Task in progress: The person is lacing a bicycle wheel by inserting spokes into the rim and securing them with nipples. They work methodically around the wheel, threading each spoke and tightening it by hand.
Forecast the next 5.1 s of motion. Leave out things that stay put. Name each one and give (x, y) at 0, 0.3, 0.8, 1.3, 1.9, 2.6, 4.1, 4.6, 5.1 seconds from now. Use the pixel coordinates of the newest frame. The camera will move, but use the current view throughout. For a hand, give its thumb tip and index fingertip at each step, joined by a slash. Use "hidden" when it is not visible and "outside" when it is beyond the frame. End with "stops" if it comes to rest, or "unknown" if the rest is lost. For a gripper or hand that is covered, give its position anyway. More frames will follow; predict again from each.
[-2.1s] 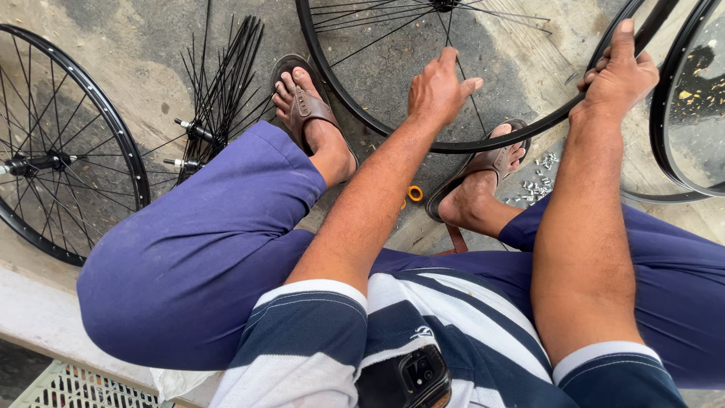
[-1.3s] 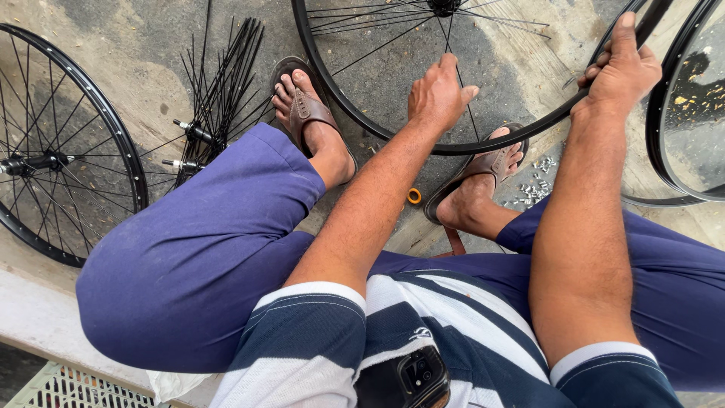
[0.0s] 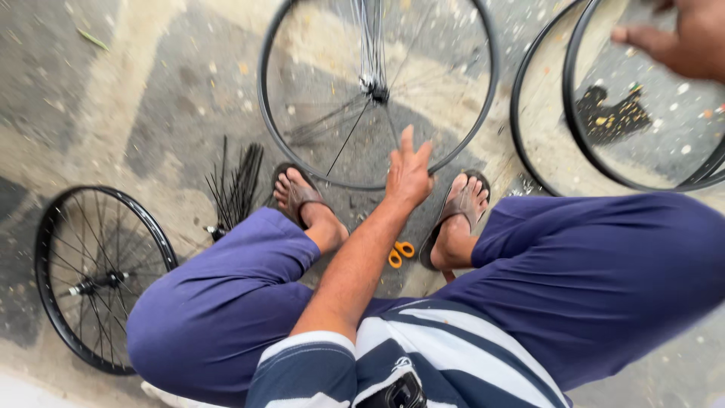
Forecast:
partly laced bicycle wheel: (378, 77) (388, 76) (395, 84) (387, 86) (380, 74) (384, 82) (356, 78) (365, 60) (368, 66)
handful of silver spoke nipples: hidden hidden hidden hidden hidden hidden (512, 146) (472, 164) (469, 166)
left hand: (424, 176)/(432, 144) (431, 173)/(443, 146) (444, 177)/(445, 151) (442, 178)/(440, 151) (439, 166)/(436, 140) (438, 172)/(440, 145) (435, 153)/(428, 134) (423, 148)/(429, 127) (433, 151)/(430, 126)

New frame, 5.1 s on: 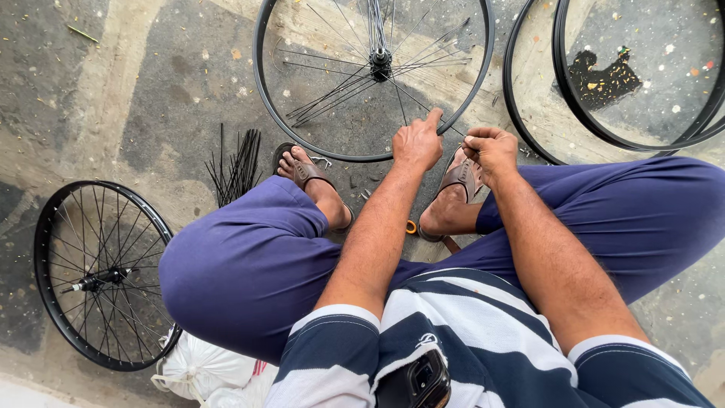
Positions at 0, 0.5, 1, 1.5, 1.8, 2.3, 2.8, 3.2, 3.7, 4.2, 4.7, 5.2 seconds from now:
left hand: (440, 139)/(436, 115) (441, 138)/(437, 113) (441, 137)/(438, 113) (443, 136)/(438, 113) (443, 137)/(437, 113) (440, 138)/(436, 113) (444, 137)/(430, 101) (437, 147)/(427, 128) (448, 130)/(437, 115) stops
right hand: (468, 138)/(470, 133) (467, 136)/(468, 133) (467, 132)/(467, 135) (475, 122)/(468, 141) (471, 121)/(466, 140) (469, 124)/(462, 142) (483, 111)/(474, 132) (473, 134)/(469, 132) (473, 139)/(474, 140) (469, 145)/(472, 139) (468, 144)/(469, 137) (469, 135)/(466, 143)

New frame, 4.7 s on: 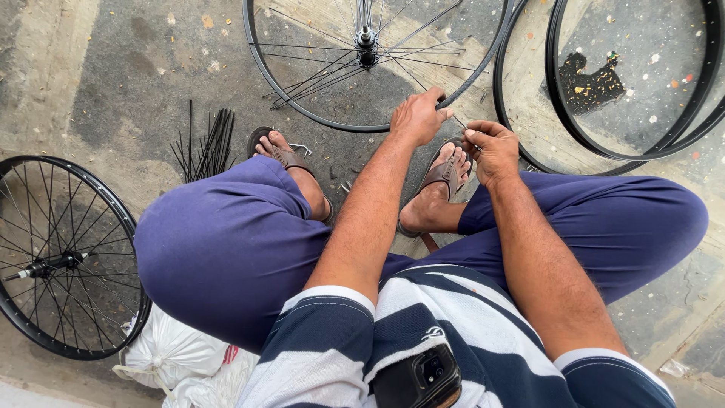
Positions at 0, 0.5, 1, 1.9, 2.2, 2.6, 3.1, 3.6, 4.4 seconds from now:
partly laced bicycle wheel: (373, 42) (373, 42) (375, 42) (374, 42) (379, 33) (381, 52) (381, 53) (383, 51) (375, 61)
handful of silver spoke nipples: (476, 148) (471, 145) (469, 147) (465, 146) (461, 140) hidden hidden hidden (503, 135)
left hand: (451, 113)/(441, 99) (452, 112)/(441, 101) (453, 113)/(442, 100) (451, 114)/(440, 102) (457, 127)/(447, 112) (397, 83)/(386, 75) (359, 84)/(351, 73) (385, 105)/(371, 96) (453, 129)/(449, 134)
right hand: (469, 131)/(470, 124) (469, 122)/(466, 131) (470, 119)/(466, 133) (470, 116)/(461, 136) (466, 110)/(458, 129) (462, 118)/(465, 122) (464, 121)/(466, 125) (459, 119)/(462, 128) (500, 112)/(502, 109)

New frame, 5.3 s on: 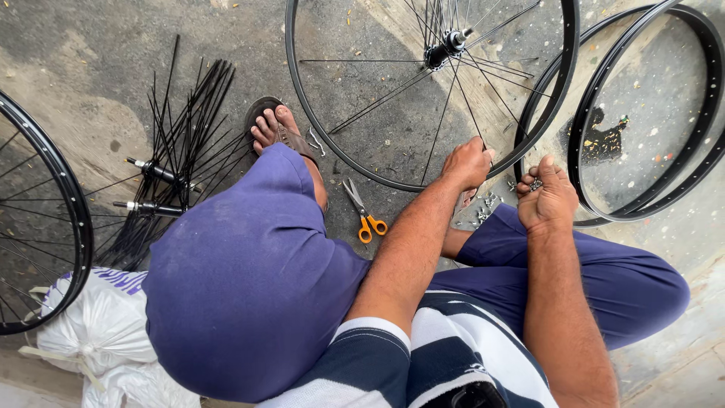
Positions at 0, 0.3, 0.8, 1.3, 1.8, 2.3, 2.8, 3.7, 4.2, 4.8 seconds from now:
partly laced bicycle wheel: (435, 57) (440, 55) (426, 51) (429, 50) (430, 53) (431, 52) (431, 52) (443, 66) (443, 69) (447, 72)
handful of silver spoke nipples: (535, 185) (533, 190) (508, 182) (506, 182) (503, 183) (505, 181) (503, 182) (514, 175) stops
left hand: (491, 154)/(479, 151) (498, 155)/(487, 154) (496, 135)/(490, 141) (496, 134)/(491, 139) (497, 136)/(491, 142) (498, 135)/(492, 143) (497, 135)/(490, 143) (465, 161)/(457, 151) (491, 169)/(478, 162) (480, 163)/(476, 155)
right hand: (550, 156)/(545, 164) (540, 162)/(540, 168) (510, 167)/(514, 162) (508, 165)/(512, 161) (518, 157)/(504, 168) (525, 152)/(506, 170) (522, 153)/(505, 168) (518, 155)/(521, 161) stops

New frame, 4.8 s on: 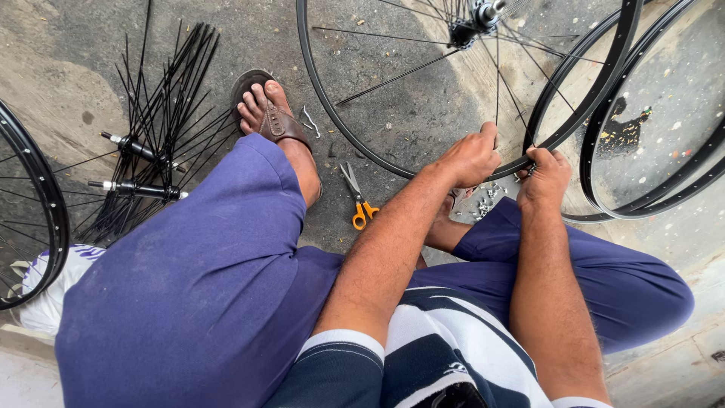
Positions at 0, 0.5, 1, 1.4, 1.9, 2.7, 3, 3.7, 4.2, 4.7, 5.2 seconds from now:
partly laced bicycle wheel: (467, 41) (467, 45) (468, 45) (471, 46) (469, 46) (458, 22) (462, 15) (459, 21) (461, 19) (462, 18) (465, 0)
handful of silver spoke nipples: (530, 169) (529, 171) (532, 170) (534, 171) (531, 172) (516, 199) (514, 198) (511, 191) (505, 188) (502, 185) (494, 180)
left hand: (492, 152)/(488, 142) (494, 152)/(486, 139) (493, 152)/(487, 141) (492, 152)/(485, 142) (498, 154)/(490, 143) (515, 135)/(504, 139) (513, 134)/(503, 139) (512, 135)/(502, 139) (513, 135)/(502, 140) (512, 134)/(501, 139) (504, 130)/(493, 133)
right hand: (532, 150)/(535, 148) (531, 153)/(536, 150) (533, 152)/(537, 147) (536, 151)/(540, 148) (535, 151)/(539, 148) (522, 174)/(522, 171) (518, 174)/(521, 171) (513, 173)/(521, 169) (518, 161)/(513, 169) (528, 162)/(505, 173) (517, 156)/(497, 166)

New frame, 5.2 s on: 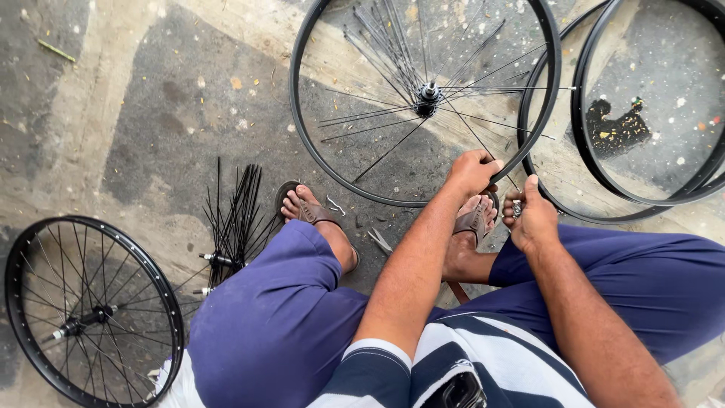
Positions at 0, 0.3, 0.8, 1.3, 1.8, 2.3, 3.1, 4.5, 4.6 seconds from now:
partly laced bicycle wheel: (425, 88) (424, 85) (424, 80) (417, 87) (427, 87) (423, 68) (424, 74) (415, 76) (415, 76)
handful of silver spoke nipples: (517, 207) (516, 208) (512, 207) (506, 196) hidden hidden hidden hidden hidden
left hand: (501, 163)/(496, 168) (499, 162)/(494, 167) (497, 159)/(492, 165) (490, 154)/(486, 158) (460, 147)/(456, 142) (435, 106)/(425, 77) (380, 87)/(379, 81) (377, 69)/(380, 63) (373, 67)/(375, 61)
right hand: (527, 180)/(514, 194) (524, 181)/(514, 194) (520, 179)/(512, 191) (511, 168)/(501, 184) (494, 170)/(494, 178) (485, 166)/(487, 170) stops

